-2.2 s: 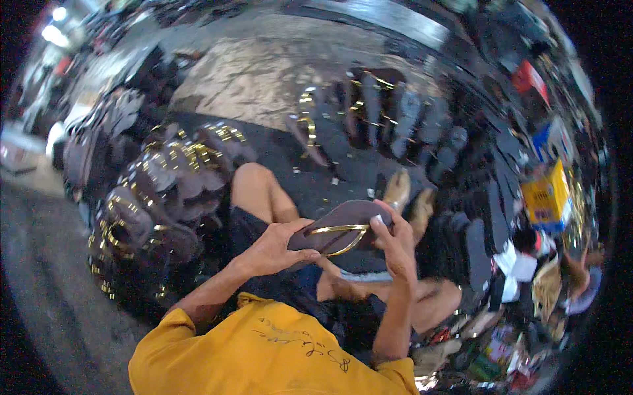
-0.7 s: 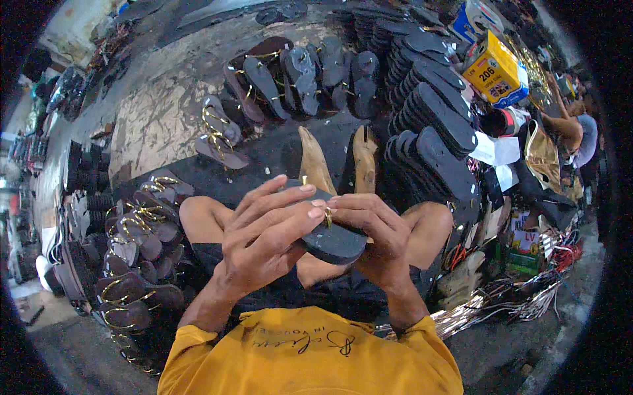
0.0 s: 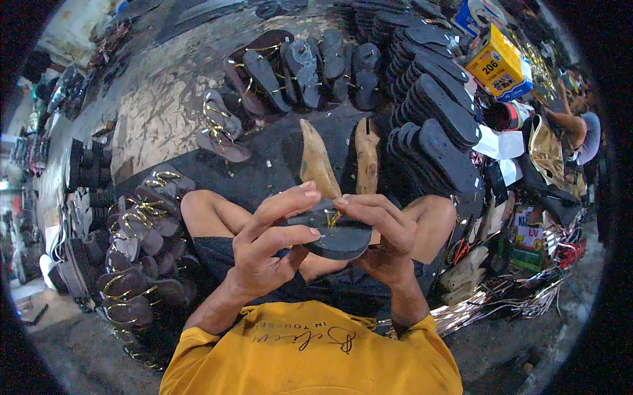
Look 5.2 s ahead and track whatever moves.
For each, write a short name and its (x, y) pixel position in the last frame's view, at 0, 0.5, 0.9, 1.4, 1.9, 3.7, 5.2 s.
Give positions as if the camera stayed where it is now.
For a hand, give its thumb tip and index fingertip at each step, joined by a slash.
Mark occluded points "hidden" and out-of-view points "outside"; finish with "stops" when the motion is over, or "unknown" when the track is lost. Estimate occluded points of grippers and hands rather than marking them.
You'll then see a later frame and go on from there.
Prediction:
brown flip-flop with gold straps: (331, 230) (265, 191) (230, 164) (262, 181) (273, 204) (302, 188) (236, 208)
wooden shoe last: (367, 156) (370, 152) (333, 198) (288, 210) (267, 213) (319, 196) hidden
left hand: (317, 237)/(317, 230) (247, 164)/(265, 132) (194, 144)/(183, 132) (234, 150)/(240, 135) (247, 208)/(275, 203) (289, 214)/(299, 220) (267, 244)/(254, 229)
right hand: (339, 244)/(337, 206) (360, 176)/(379, 161) (360, 229)/(361, 208) (316, 246)/(319, 210) (325, 226)/(311, 215) (311, 265)/(346, 184) (242, 184)/(236, 123)

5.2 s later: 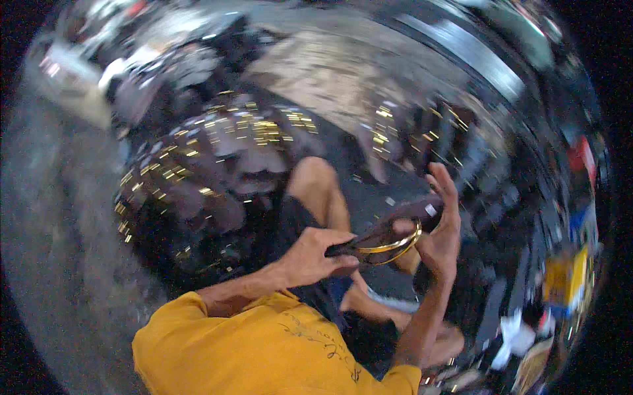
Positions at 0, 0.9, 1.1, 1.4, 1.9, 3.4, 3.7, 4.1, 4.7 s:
brown flip-flop with gold straps: (375, 158) (340, 207) (385, 253) (394, 290) (391, 291) (371, 204) (358, 166) (372, 228) (376, 257)
wooden shoe last: (421, 238) (421, 238) (421, 238) (421, 238) (421, 238) (442, 241) (397, 262) (393, 248) (365, 257)
left hand: (355, 264)/(354, 244) (334, 188)/(344, 156) (389, 260)/(415, 257) (396, 285)/(423, 292) (381, 287)/(412, 289) (387, 161)/(403, 143) (370, 131)/(377, 114) (401, 184)/(414, 174) (360, 244)/(370, 261)
right hand: (400, 216)/(432, 171) (354, 292)/(351, 272) (408, 282)/(434, 265) (407, 300)/(424, 284) (397, 306)/(421, 288) (417, 251)/(453, 248) (380, 308)/(414, 277) (376, 282)/(410, 262) (377, 283)/(370, 278)

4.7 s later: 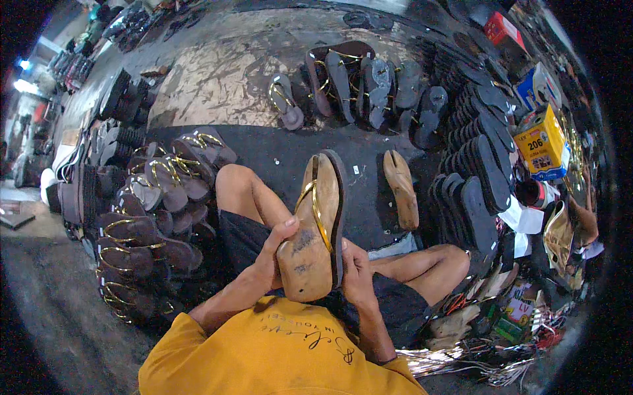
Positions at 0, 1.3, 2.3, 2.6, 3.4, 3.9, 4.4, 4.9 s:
brown flip-flop with gold straps: (326, 222) (353, 225) (336, 192) (341, 207) hidden hidden hidden hidden
brown flip-flop with gold straps: (429, 117) (429, 117) (429, 117) (429, 117) (393, 178) (399, 250) (386, 243) (327, 173)
wooden shoe last: (310, 229) (381, 246) (376, 191) stops
left hand: (290, 221)/(318, 230) (324, 254)/(322, 262) (318, 221)/(310, 189) (311, 241)/(315, 227) (281, 194)/(270, 166) (356, 248)/(375, 241) (349, 244)/(370, 232) (301, 122)/(307, 109)
right hand: (339, 245)/(332, 243) (377, 303)/(367, 249) (372, 188)/(379, 178) (379, 171)/(373, 167) (382, 221)/(391, 205) (385, 255)/(396, 230) (376, 245)/(385, 226) (409, 207)/(420, 192)

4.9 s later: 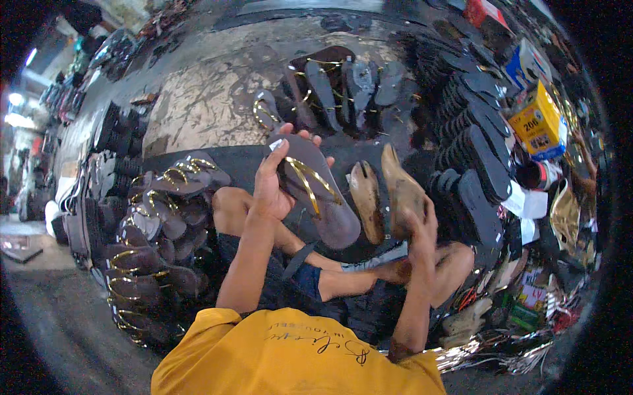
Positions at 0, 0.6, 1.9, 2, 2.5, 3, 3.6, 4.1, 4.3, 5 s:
brown flip-flop with gold straps: (315, 190) (305, 188) (324, 237) (352, 244) (353, 221) (332, 225) (338, 188) (353, 206) (371, 229) (163, 203)
brown flip-flop with gold straps: (389, 84) (389, 84) (389, 84) (389, 84) (389, 84) (389, 84) (389, 84) (389, 84) (389, 84) (402, 87)
wooden shoe last: (404, 193) (335, 227) (307, 253) (332, 264) (363, 233) (358, 249) (345, 207) (407, 175) stops
left hand: (285, 141)/(290, 126) (287, 155)/(290, 136) (274, 249)/(315, 243) (300, 271)/(330, 246) (332, 233)/(333, 222) (323, 265)/(335, 259) (312, 196)/(345, 199) (325, 212)/(368, 238) (364, 270)/(371, 247) (183, 229)/(204, 223)
right hand: (407, 211)/(418, 193) (350, 266)/(369, 233) (342, 282)/(322, 278) (339, 287)/(312, 270) (332, 288)/(375, 230) (357, 320)/(366, 240) (332, 269)/(384, 210) (385, 192)/(417, 147) (369, 201)/(377, 145) (433, 87)/(440, 86)

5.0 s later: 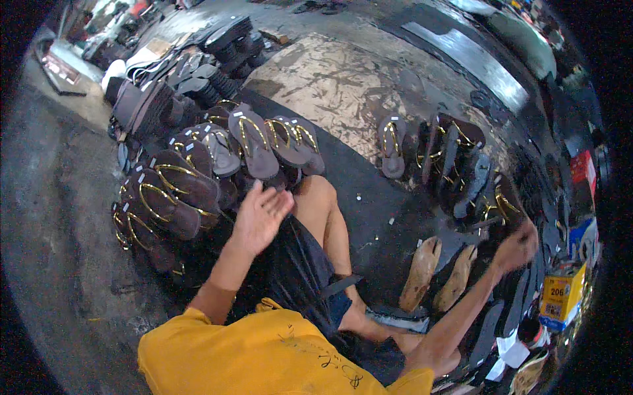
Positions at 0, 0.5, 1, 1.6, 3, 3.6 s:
brown flip-flop with gold straps: (509, 205) (415, 306) (415, 325) (401, 230) (398, 285) (443, 281)
wooden shoe last: (420, 274) (420, 274) (420, 274) (419, 280) (369, 281) (423, 277)
left hand: (258, 182)/(277, 188) (393, 303)/(428, 301) (387, 315)/(416, 312) (405, 188)/(420, 166) (371, 268)/(382, 283) (423, 299)/(418, 261)
right hand: (527, 222)/(531, 223) (416, 305)/(446, 290) (393, 326)/(423, 307) (408, 299)/(426, 285) (385, 307)/(369, 300) (398, 312)/(428, 298)

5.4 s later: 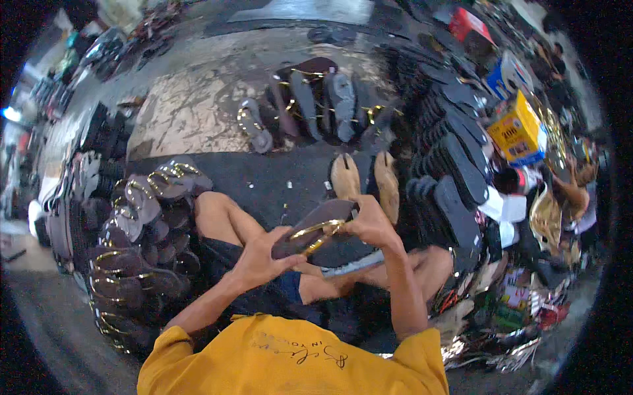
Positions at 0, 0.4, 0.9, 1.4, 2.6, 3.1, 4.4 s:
brown flip-flop with gold straps: (315, 229) (136, 188) hidden hidden hidden hidden hidden
brown flip-flop with gold straps: (378, 128) (380, 120) (313, 188) (384, 258) (296, 192) (275, 186) (362, 252)
wooden shoe last: (387, 186) (387, 186) (387, 186) (387, 186) (389, 185) (308, 225) (326, 278)
left hand: (300, 260)/(297, 232) (157, 212)/(154, 209) (236, 209)/(225, 182) (332, 255)/(351, 240) (267, 147)/(269, 131) (265, 158)/(263, 135) (296, 300)/(326, 240)
right hand: (332, 225)/(337, 200) (369, 132)/(391, 135) (361, 204)/(363, 190) (339, 274)/(353, 238) (389, 202)/(398, 190) (329, 268)/(344, 233) (322, 287)/(316, 279)

